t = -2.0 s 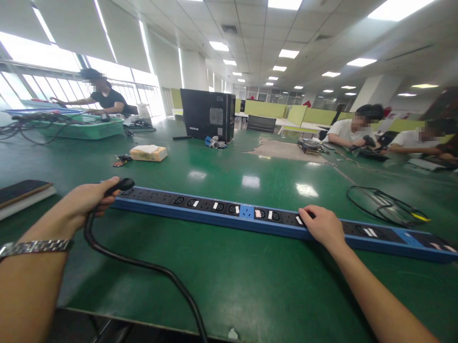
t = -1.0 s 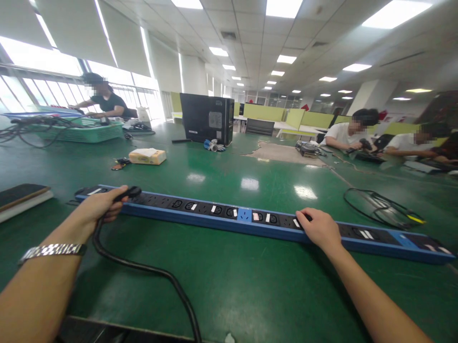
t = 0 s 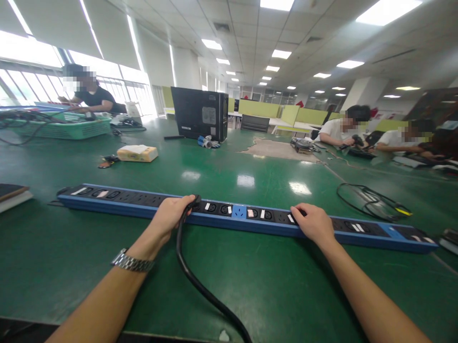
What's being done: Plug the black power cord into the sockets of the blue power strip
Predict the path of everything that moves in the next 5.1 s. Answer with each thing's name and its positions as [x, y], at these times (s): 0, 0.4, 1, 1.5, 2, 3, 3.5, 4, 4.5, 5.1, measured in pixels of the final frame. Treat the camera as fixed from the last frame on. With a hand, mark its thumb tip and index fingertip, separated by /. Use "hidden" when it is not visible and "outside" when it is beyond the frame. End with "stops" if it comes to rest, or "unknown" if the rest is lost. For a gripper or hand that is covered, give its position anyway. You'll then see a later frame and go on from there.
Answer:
black power cord with plug: [192, 276] [191, 280] [276, 241] [264, 267] [255, 280] [322, 262] [316, 264] [327, 272] [414, 275] [398, 285]
left hand: [197, 196]/[190, 212] [199, 201]/[191, 216] [228, 164]/[234, 177] [242, 201]/[234, 221] [246, 209]/[236, 229] [269, 218]/[262, 222] [261, 218]/[258, 208] stops
right hand: [293, 208]/[293, 213] [294, 209]/[293, 213] [294, 208]/[292, 212] [295, 208]/[295, 212] [295, 208]/[294, 212] [287, 209]/[278, 209] [279, 208]/[278, 214] [292, 199]/[286, 200] [342, 209]/[341, 214] [334, 217]/[337, 219]

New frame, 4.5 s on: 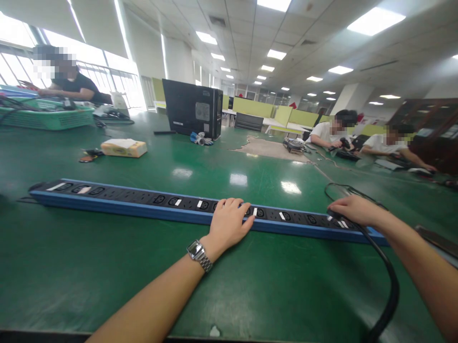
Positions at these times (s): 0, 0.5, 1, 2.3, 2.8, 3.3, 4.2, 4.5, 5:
black power cord with plug: [389, 267] [376, 276] [418, 268] [446, 287] [436, 283] [417, 282] [381, 280] [351, 266] [328, 265]
right hand: [329, 207]/[328, 212] [322, 214]/[324, 217] [360, 203]/[361, 207] [377, 218]/[375, 219] [360, 216]/[359, 220] unknown

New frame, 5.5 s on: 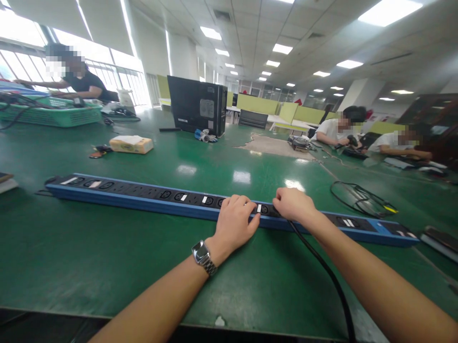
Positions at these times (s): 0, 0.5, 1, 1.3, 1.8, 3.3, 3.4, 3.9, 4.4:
black power cord with plug: [326, 267] [325, 264] [319, 269] [314, 264] [325, 256] [243, 251] [204, 255] [197, 270] [213, 274]
left hand: [259, 215]/[257, 211] [271, 237]/[267, 239] [277, 240]/[274, 241] [289, 223]/[288, 234] [296, 172]/[298, 187] [187, 165]/[193, 187] [184, 173]/[180, 193] [197, 191]/[186, 211] [220, 187]/[216, 210]
right hand: [277, 200]/[278, 203] [277, 199]/[278, 203] [275, 202]/[278, 206] [287, 196]/[286, 205] [287, 202]/[286, 210] stops

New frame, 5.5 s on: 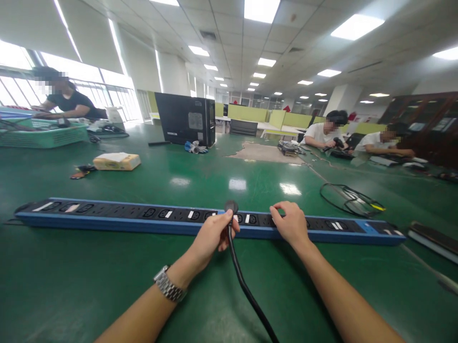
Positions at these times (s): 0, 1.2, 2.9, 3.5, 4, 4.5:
black power cord with plug: [240, 278] [433, 276] hidden [425, 283] [404, 282] [398, 296]
left hand: [235, 212]/[239, 231] [197, 210]/[194, 208] stops
right hand: [272, 209]/[272, 212] [355, 218]/[355, 220] unknown

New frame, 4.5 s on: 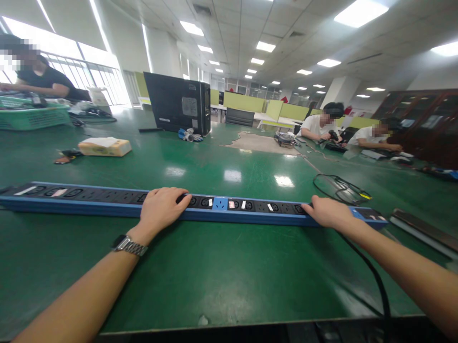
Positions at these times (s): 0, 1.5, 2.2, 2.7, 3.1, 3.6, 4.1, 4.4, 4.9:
black power cord with plug: [374, 270] [304, 259] [295, 250] [233, 266] [242, 265] [240, 244] [175, 277] [178, 276] [230, 267]
left hand: [190, 196]/[188, 196] [193, 197]/[194, 194] [273, 201]/[276, 215] [215, 190]/[213, 207] [224, 199]/[222, 217] [181, 169]/[190, 184] [172, 193]/[162, 211] [175, 196]/[169, 213] [215, 196]/[217, 212]
right hand: [302, 204]/[313, 209] [261, 186]/[268, 195] [268, 195]/[270, 202] stops

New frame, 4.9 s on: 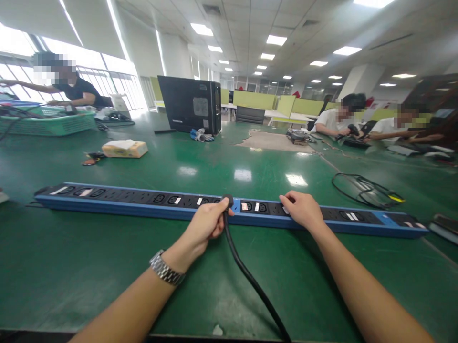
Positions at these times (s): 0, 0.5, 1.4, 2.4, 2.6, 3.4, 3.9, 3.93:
black power cord with plug: [245, 271] [252, 271] [311, 272] [349, 264] [379, 260] [385, 268] [375, 275] [379, 270]
left hand: [228, 197]/[231, 213] [236, 200]/[236, 221] [269, 195]/[270, 209] [271, 220]/[270, 202] stops
right hand: [282, 196]/[284, 204] [282, 196]/[284, 203] [284, 201]/[277, 199] [309, 183]/[303, 177] [335, 191]/[333, 191] [334, 204]/[330, 206] [343, 205]/[337, 202] [348, 200]/[342, 197]

